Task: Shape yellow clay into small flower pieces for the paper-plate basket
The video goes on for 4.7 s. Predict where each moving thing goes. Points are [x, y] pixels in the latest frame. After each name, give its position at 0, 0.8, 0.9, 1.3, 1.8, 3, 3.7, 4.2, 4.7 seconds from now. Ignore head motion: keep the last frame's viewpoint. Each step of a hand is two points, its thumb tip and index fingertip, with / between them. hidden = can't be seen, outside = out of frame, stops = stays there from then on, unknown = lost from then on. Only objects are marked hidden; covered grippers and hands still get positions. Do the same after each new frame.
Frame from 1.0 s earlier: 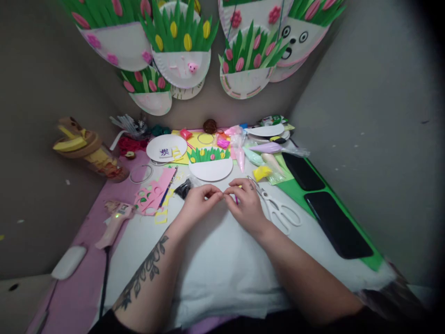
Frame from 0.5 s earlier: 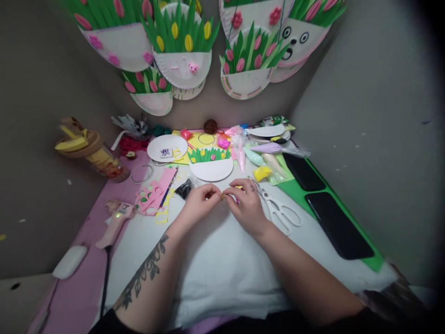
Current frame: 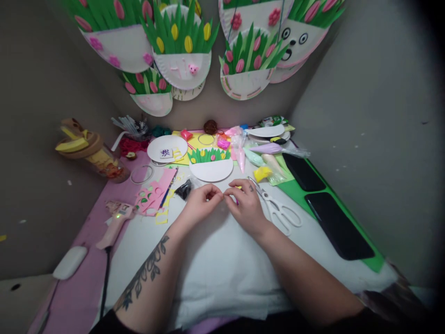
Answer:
left hand: [222, 195]/[221, 199] [222, 195]/[221, 198] [221, 194]/[220, 197] [205, 196]/[208, 198] [225, 199]/[231, 190] [222, 199]/[230, 193] [220, 199]/[230, 197] [220, 199]/[230, 196] [213, 202]/[230, 196]

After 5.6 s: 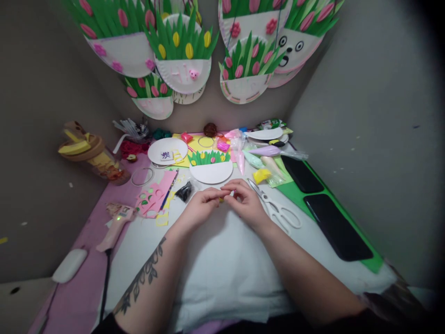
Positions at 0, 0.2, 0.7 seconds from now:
left hand: [219, 203]/[231, 195] [222, 202]/[232, 195] [229, 201]/[232, 192]

